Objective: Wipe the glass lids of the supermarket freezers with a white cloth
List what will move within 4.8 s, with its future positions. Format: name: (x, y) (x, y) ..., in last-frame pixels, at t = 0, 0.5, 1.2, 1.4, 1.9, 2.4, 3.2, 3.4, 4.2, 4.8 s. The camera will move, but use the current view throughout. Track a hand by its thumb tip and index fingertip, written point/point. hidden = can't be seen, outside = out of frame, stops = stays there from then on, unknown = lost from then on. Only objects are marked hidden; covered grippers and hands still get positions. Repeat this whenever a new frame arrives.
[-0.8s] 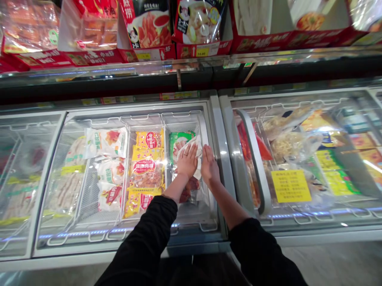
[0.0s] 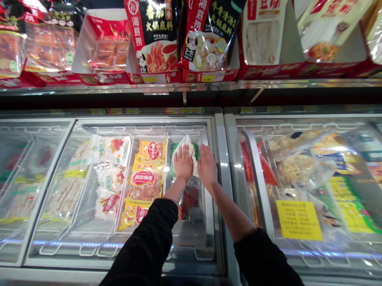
white cloth: (186, 154) (186, 142) (191, 139) (186, 132) (181, 135) (177, 135) (165, 140) (167, 144) (160, 160) (162, 172)
left hand: (190, 157)/(188, 145) (191, 144)/(190, 134) (196, 141)/(198, 132) (189, 134)/(192, 125) (184, 136)/(187, 127) (178, 136)/(182, 128) (167, 141)/(167, 130) (169, 145)/(174, 135) (164, 161)/(160, 149) (167, 175)/(165, 161)
right hand: (201, 160)/(199, 146) (199, 147)/(200, 138) (200, 148)/(200, 137) (199, 148)/(199, 138) (199, 148)/(199, 138) (193, 150)/(190, 141) (181, 154)/(182, 144) stops

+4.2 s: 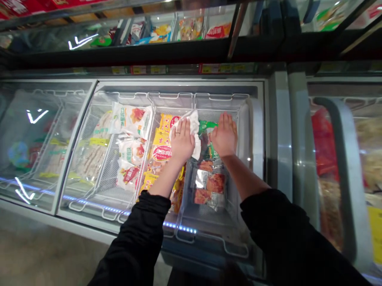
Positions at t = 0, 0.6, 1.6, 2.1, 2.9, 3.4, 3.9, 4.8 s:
white cloth: (187, 132) (190, 146) (186, 199) (201, 200) (181, 217) (195, 227) (214, 213) (175, 217)
left hand: (192, 133)/(190, 117) (195, 150)/(194, 133) (186, 200)/(196, 187) (200, 204)/(209, 189) (180, 221)/(191, 207) (191, 240)/(205, 227) (216, 222)/(225, 204) (178, 229)/(180, 212)
right hand: (217, 127)/(221, 114) (217, 127)/(220, 113) (219, 187)/(218, 170) (222, 189)/(219, 174) (219, 221)/(216, 202) (220, 230)/(218, 210) (232, 260)/(232, 235) (199, 229)/(200, 208)

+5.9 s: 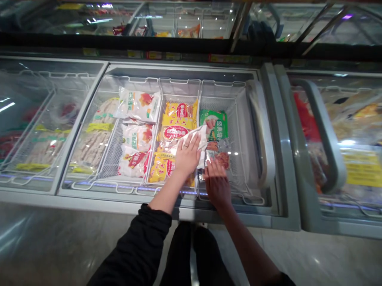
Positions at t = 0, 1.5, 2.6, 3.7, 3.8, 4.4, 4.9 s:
white cloth: (195, 144) (193, 118) (185, 106) (192, 84) (192, 88) (193, 80) (180, 78)
left hand: (198, 150)/(201, 136) (198, 124)/(200, 113) (185, 109)/(191, 100) (194, 85)/(199, 77) (194, 90)/(200, 84) (195, 82)/(200, 76) (183, 78)/(185, 70)
right hand: (208, 175)/(207, 160) (204, 140)/(206, 125) (204, 108)/(207, 98) (199, 96)/(201, 87) (200, 95)/(202, 87) (201, 94)/(201, 86) (195, 94)/(194, 86)

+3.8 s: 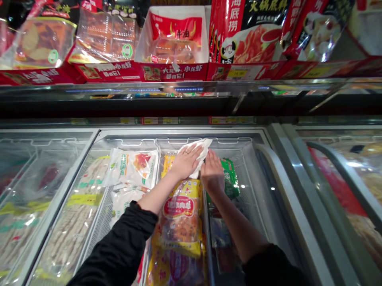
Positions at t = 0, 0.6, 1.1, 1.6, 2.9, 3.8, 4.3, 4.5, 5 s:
white cloth: (195, 155) (194, 144) (179, 141) (168, 151) (166, 156) (137, 151) (154, 172) (145, 186) (166, 185)
left hand: (197, 159)/(203, 149) (198, 147)/(201, 137) (183, 142)/(184, 131) (171, 153)/(175, 143) (170, 159)/(176, 148) (138, 155)/(145, 145) (157, 178)/(165, 164) (143, 195)/(154, 180) (169, 195)/(174, 178)
right hand: (205, 163)/(206, 151) (206, 163)/(205, 151) (199, 165)/(197, 153) (198, 166)/(196, 154) (201, 164)/(198, 152) (171, 162)/(171, 147) (181, 163)/(178, 146) (181, 177)/(177, 160) (187, 185)/(184, 169)

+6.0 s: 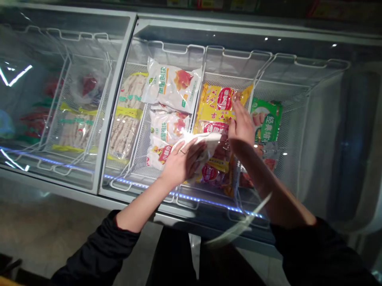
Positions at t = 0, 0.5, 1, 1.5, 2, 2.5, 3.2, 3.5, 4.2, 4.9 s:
white cloth: (192, 149) (193, 131) (181, 176) (185, 187) (171, 160) (156, 166) (154, 143) (160, 106) (164, 99) (158, 87)
left hand: (197, 161)/(208, 145) (197, 143)/(204, 123) (181, 186)/(192, 172) (183, 197)/(195, 184) (175, 169)/(179, 152) (158, 171)/(165, 156) (154, 147)/(164, 135) (165, 111)/(169, 95) (167, 104)/(172, 85) (161, 91)/(168, 75)
right hand: (232, 121)/(232, 97) (221, 158)/(221, 135) (221, 159)/(220, 138) (219, 161)/(218, 139) (203, 162)/(198, 144) (187, 154)/(186, 135) (194, 155)/(195, 133) (195, 124)/(201, 101) (197, 114)/(197, 90) (198, 106)/(199, 84)

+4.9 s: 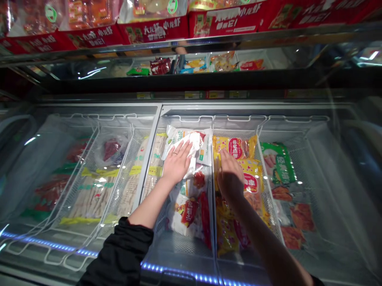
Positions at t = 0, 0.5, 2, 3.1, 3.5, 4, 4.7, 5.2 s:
white cloth: (185, 153) (197, 143) (209, 120) (184, 117) (185, 128) (174, 117) (167, 140) (174, 131)
left hand: (189, 157)/(193, 143) (201, 147)/(208, 136) (213, 123)/(219, 114) (189, 117)/(190, 109) (188, 131)/(194, 122) (177, 116)/(178, 104) (155, 132)/(159, 116) (157, 125)/(160, 117)
right hand: (224, 167)/(221, 148) (218, 137)/(217, 126) (220, 139)/(220, 124) (219, 139)/(217, 125) (215, 140)/(212, 128) (187, 131)/(186, 122) (166, 143)/(171, 131) (173, 130)/(175, 120)

